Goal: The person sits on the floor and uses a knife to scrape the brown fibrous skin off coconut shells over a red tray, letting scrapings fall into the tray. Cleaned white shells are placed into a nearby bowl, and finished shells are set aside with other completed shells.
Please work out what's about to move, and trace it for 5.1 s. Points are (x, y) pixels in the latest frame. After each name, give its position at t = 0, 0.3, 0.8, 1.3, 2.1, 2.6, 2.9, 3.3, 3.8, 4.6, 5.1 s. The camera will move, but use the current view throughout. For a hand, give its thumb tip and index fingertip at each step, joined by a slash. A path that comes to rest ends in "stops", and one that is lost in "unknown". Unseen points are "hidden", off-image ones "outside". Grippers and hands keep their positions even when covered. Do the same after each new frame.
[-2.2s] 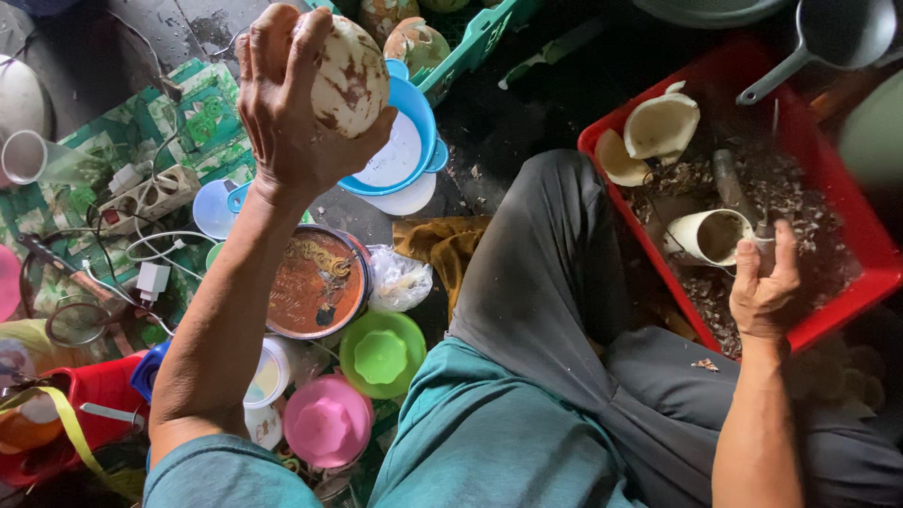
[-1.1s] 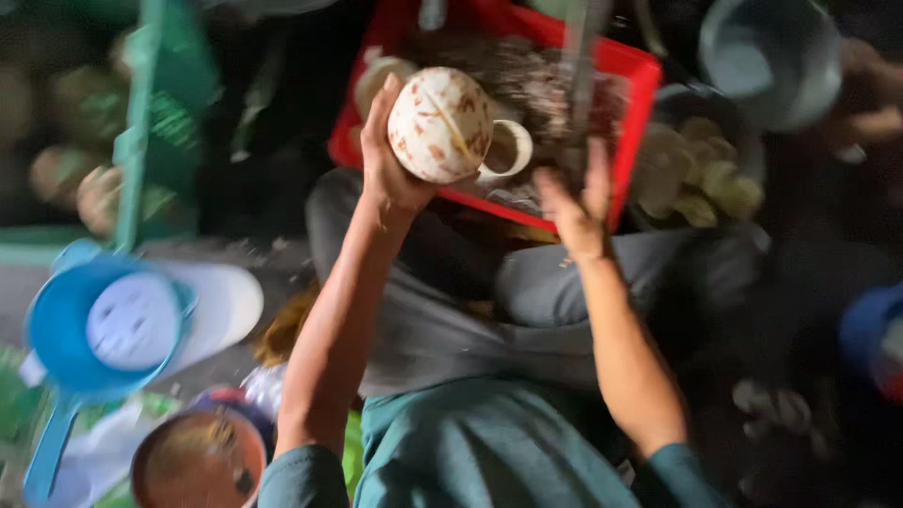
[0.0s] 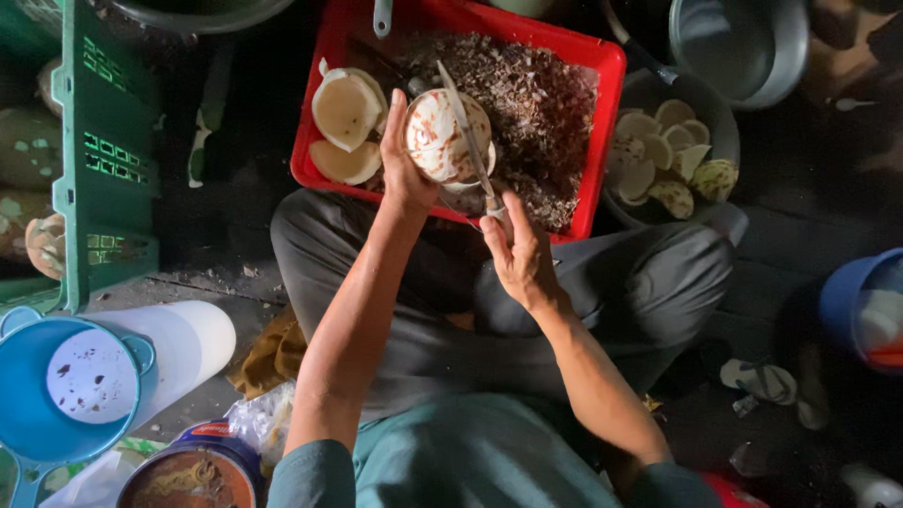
peeled white coconut: (447, 135) (446, 130) (457, 137) (451, 140) (451, 120) (462, 123) (466, 120) (452, 128) (451, 136) (488, 169) (485, 161)
large wooden-handled knife: (471, 141) (569, 147) (462, 144) (459, 148) (482, 129) (478, 114) (483, 110) (480, 107) (560, 124) stops
left hand: (392, 95)/(439, 97) (388, 92)/(432, 87) (416, 91)/(453, 101) (406, 103)/(435, 96) (390, 98)/(435, 80) (407, 101)/(441, 80) (426, 101)/(446, 78) (416, 104)/(433, 92) (407, 105)/(438, 98) (480, 196)/(477, 130) (491, 188)/(462, 124)
right hand: (488, 221)/(502, 192) (503, 222)/(514, 198) (487, 216)/(488, 194) (496, 215)/(487, 188) (490, 215)/(497, 199) (496, 200)/(508, 179) (492, 193)/(501, 176) (508, 187)/(489, 180) (493, 175)/(532, 97) (489, 224)/(484, 146) (490, 187)/(483, 138)

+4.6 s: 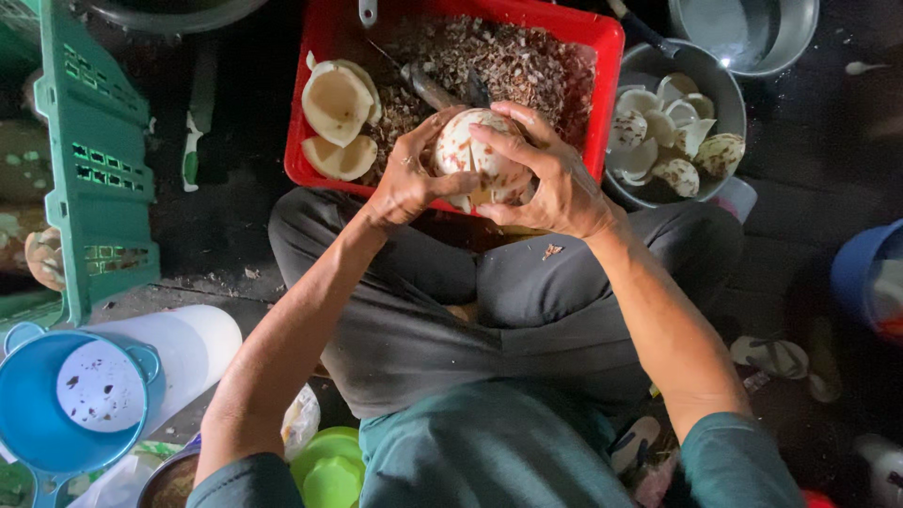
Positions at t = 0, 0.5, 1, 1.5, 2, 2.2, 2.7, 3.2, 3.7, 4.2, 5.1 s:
peeled white coconut: (483, 155) (479, 147) (491, 149) (464, 164) (480, 176) (483, 193) (510, 157) (606, 154) (575, 136) (636, 138) (618, 149)
white coconut flesh half: hidden hidden hidden (544, 116) (517, 129) (534, 130) (714, 131) hidden hidden hidden hidden
left hand: (476, 184)/(470, 115) (487, 174)/(455, 109) (482, 183)/(471, 117) (460, 160)/(465, 122) (467, 174)/(473, 123) (472, 196)/(484, 151) (511, 164)/(504, 117) (609, 155)/(610, 112) (577, 119)/(577, 99) (626, 127)/(625, 97) (610, 137)/(614, 118)
right hand: (486, 212)/(476, 131) (486, 174)/(476, 123) (511, 154)/(513, 118) (580, 116)/(582, 77) (544, 126)/(543, 89) (558, 123)/(546, 91) (723, 128)/(720, 121) (644, 134)/(645, 98) (715, 131)/(723, 126) (644, 133)/(636, 113) (623, 143)/(609, 147)

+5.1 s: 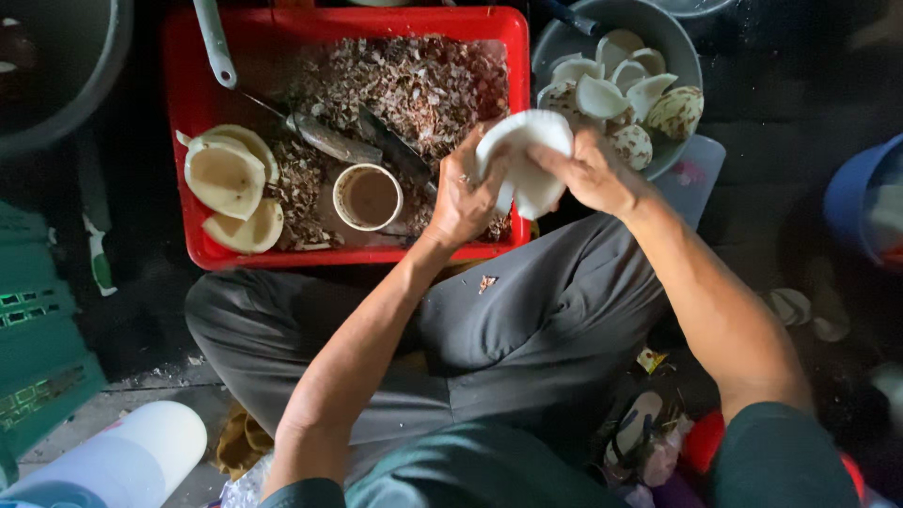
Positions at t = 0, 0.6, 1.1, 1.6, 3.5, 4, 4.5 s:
peeled white coconut: (525, 159) (505, 189) (507, 194) (538, 160) hidden hidden hidden
left hand: (509, 154)/(512, 127) (488, 183)/(503, 161) (481, 193)/(494, 173) (497, 174)/(504, 158) unknown
right hand: (528, 152)/(520, 154) (519, 190)/(515, 185) (526, 200)/(520, 202) (550, 154)/(540, 151) (634, 122)/(626, 121) (732, 73)/(724, 61) (471, 152)/(455, 139)

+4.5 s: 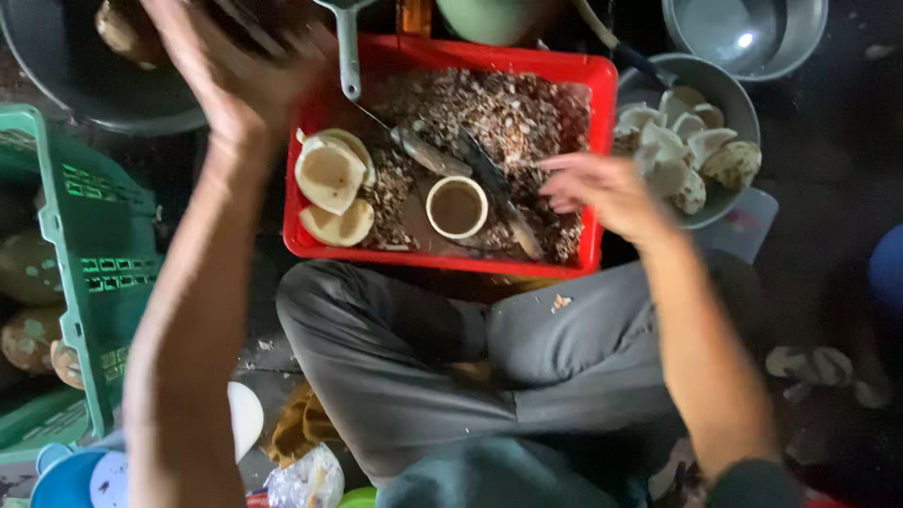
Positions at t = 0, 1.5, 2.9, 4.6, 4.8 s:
large wooden-handled knife: (497, 190) (521, 96) (531, 120) stops
brown-skinned coconut: (261, 28) (441, 214) (446, 211) (425, 208) (434, 204)
metal scraping knife: hidden (417, 100) (522, 156) (520, 229) (526, 208)
left hand: (313, 57)/outside (462, 248)/(424, 178) (473, 240)/(418, 170) (409, 89)/(397, 77) (446, 239)/(407, 153)
right hand: (565, 181)/(549, 168) (548, 139)/(557, 127) (544, 177)/(538, 180) (552, 238)/(540, 218) (566, 222)/(548, 206)

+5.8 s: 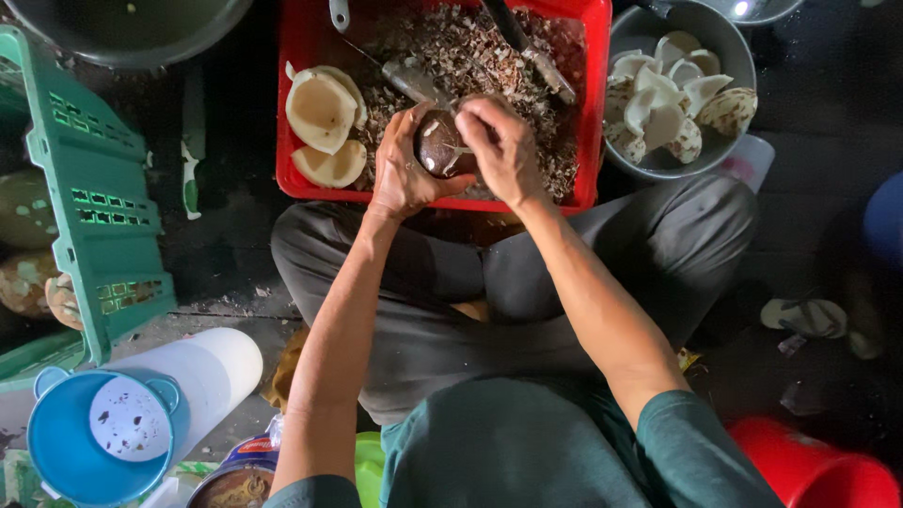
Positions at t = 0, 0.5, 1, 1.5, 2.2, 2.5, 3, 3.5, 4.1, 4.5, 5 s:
metal scraping knife: (440, 99) (429, 117) (417, 136) (454, 121) (470, 125) (472, 123) (441, 138) (406, 154) (445, 96) (450, 100) (456, 105)
left hand: (467, 178)/(433, 110) (465, 163)/(438, 108) (471, 168)/(429, 110) (471, 167)/(433, 111) (474, 186)/(404, 99) (474, 166)/(408, 118) (473, 165)/(430, 112) (467, 160)/(432, 118) (474, 166)/(436, 109) stops
right hand: (457, 125)/(458, 120) (438, 131)/(441, 126) (452, 134)/(453, 125) (468, 127)/(465, 124) (482, 132)/(472, 141) (477, 138)/(474, 133) (431, 127)/(434, 125) (443, 143)/(439, 132) (448, 123)/(449, 121) (462, 121)/(462, 115) (472, 122)/(470, 120)

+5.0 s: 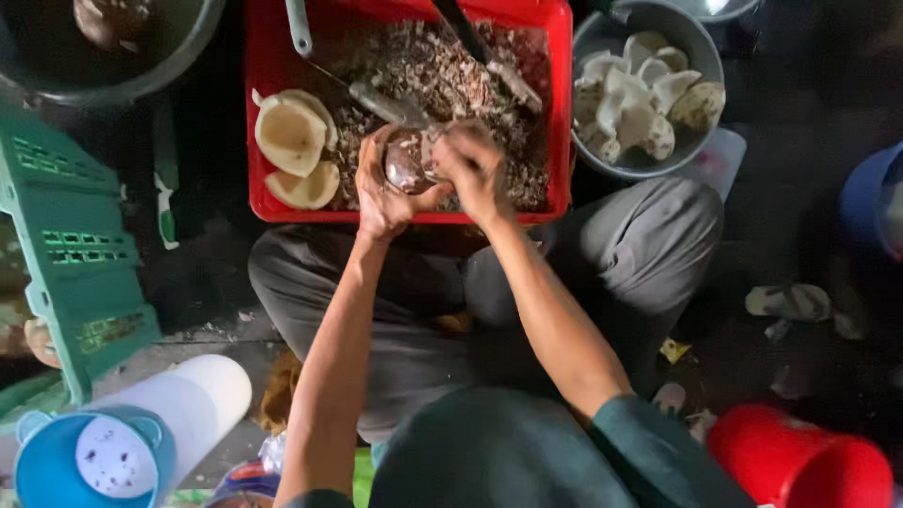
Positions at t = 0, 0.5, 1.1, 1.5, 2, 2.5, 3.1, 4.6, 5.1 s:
metal scraping knife: (427, 127) (407, 146) (379, 173) (410, 108) (440, 103) (417, 111) (403, 122) (413, 116) (450, 110)
left hand: (447, 187)/(404, 133) (445, 183)/(395, 131) (441, 177)/(419, 129) (436, 178)/(398, 120) (442, 185)/(363, 134) (440, 199)/(387, 120) (439, 197)/(396, 128) (436, 192)/(381, 130) (441, 225)/(391, 130)
right hand: (444, 143)/(442, 140) (451, 161)/(448, 158) (424, 163)/(422, 154) (442, 139)/(437, 130) (459, 132)/(450, 131) (443, 141)/(436, 139) (412, 143)/(415, 151) (426, 154)/(423, 150) (467, 138)/(462, 131)

